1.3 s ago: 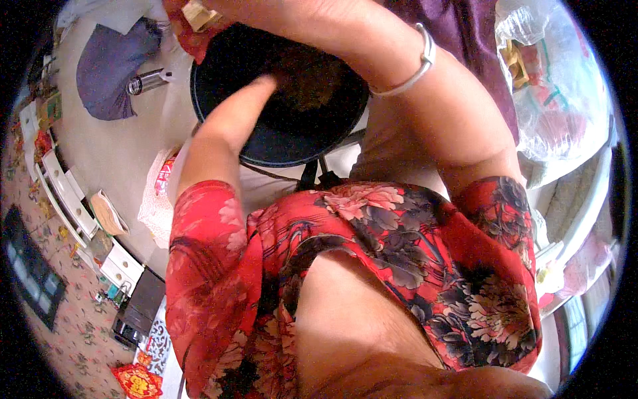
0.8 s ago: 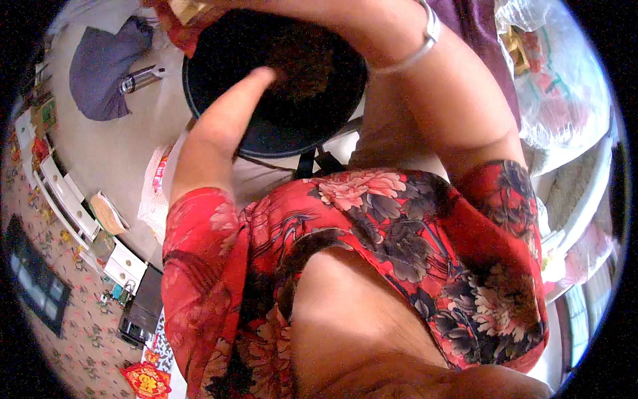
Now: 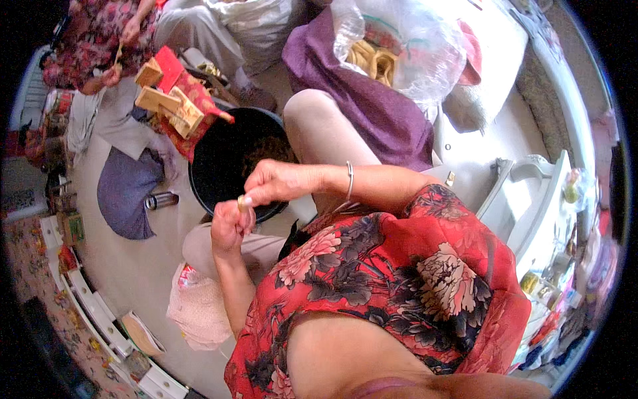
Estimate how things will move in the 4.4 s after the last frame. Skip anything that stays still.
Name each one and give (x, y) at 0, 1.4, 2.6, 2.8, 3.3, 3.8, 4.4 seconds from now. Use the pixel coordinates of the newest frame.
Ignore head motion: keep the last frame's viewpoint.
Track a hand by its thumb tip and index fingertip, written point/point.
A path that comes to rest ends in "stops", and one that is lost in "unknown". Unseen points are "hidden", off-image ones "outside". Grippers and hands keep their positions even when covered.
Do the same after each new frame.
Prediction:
long yellow tofu-skin strip: hidden hidden (229, 152) (240, 152) (214, 147) (225, 139) (229, 132)
left hand: (231, 209)/(241, 228) (255, 177)/(285, 126) (141, 155)/(158, 123) (125, 145)/(145, 134) (145, 137)/(157, 127) (175, 136)/(175, 126) (175, 128)/(173, 131)

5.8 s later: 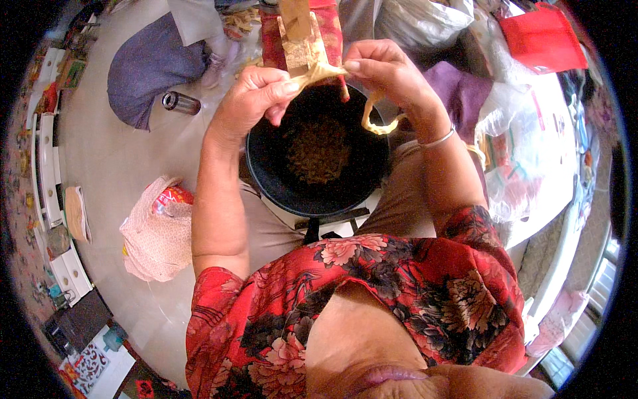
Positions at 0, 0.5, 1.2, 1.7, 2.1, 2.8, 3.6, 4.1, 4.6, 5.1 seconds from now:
long yellow tofu-skin strip: (377, 129) (379, 135) (377, 115) (372, 108) (352, 123) (402, 113) (378, 127) (380, 123) (391, 119) (386, 127)
left hand: (291, 87)/(285, 102) (310, 91)/(299, 97) (292, 57)/(287, 54) (293, 62)/(284, 65) (265, 44)/(293, 48) (307, 67)/(314, 52) (294, 77)/(296, 79) (299, 69)/(292, 70) (292, 73)/(280, 100) (318, 83)/(306, 69)
right hand: (347, 66)/(348, 78) (329, 75)/(332, 78) (312, 42)/(323, 44) (323, 45)/(334, 48) (298, 65)/(298, 86) (307, 72)/(307, 71) (311, 80)/(309, 83) (330, 72)/(318, 75) (331, 50)/(323, 60) (320, 69)/(325, 79)

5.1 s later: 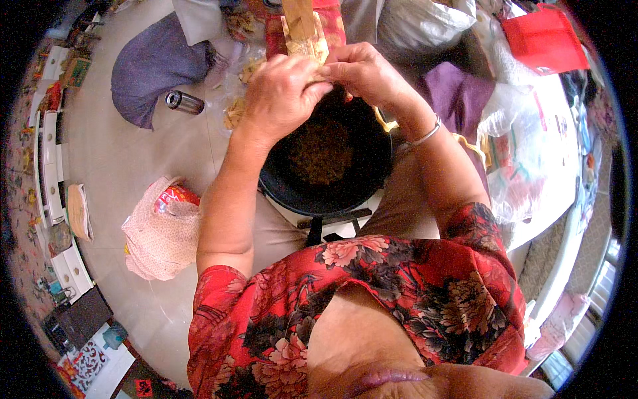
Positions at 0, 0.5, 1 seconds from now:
long yellow tofu-skin strip: (389, 126) (376, 90) (371, 121)
left hand: (322, 81)/(310, 67) (293, 41)/(287, 39) (279, 41)/(303, 43)
right hand: (324, 68)/(329, 78) (320, 29)/(322, 29) (304, 55)/(305, 76)

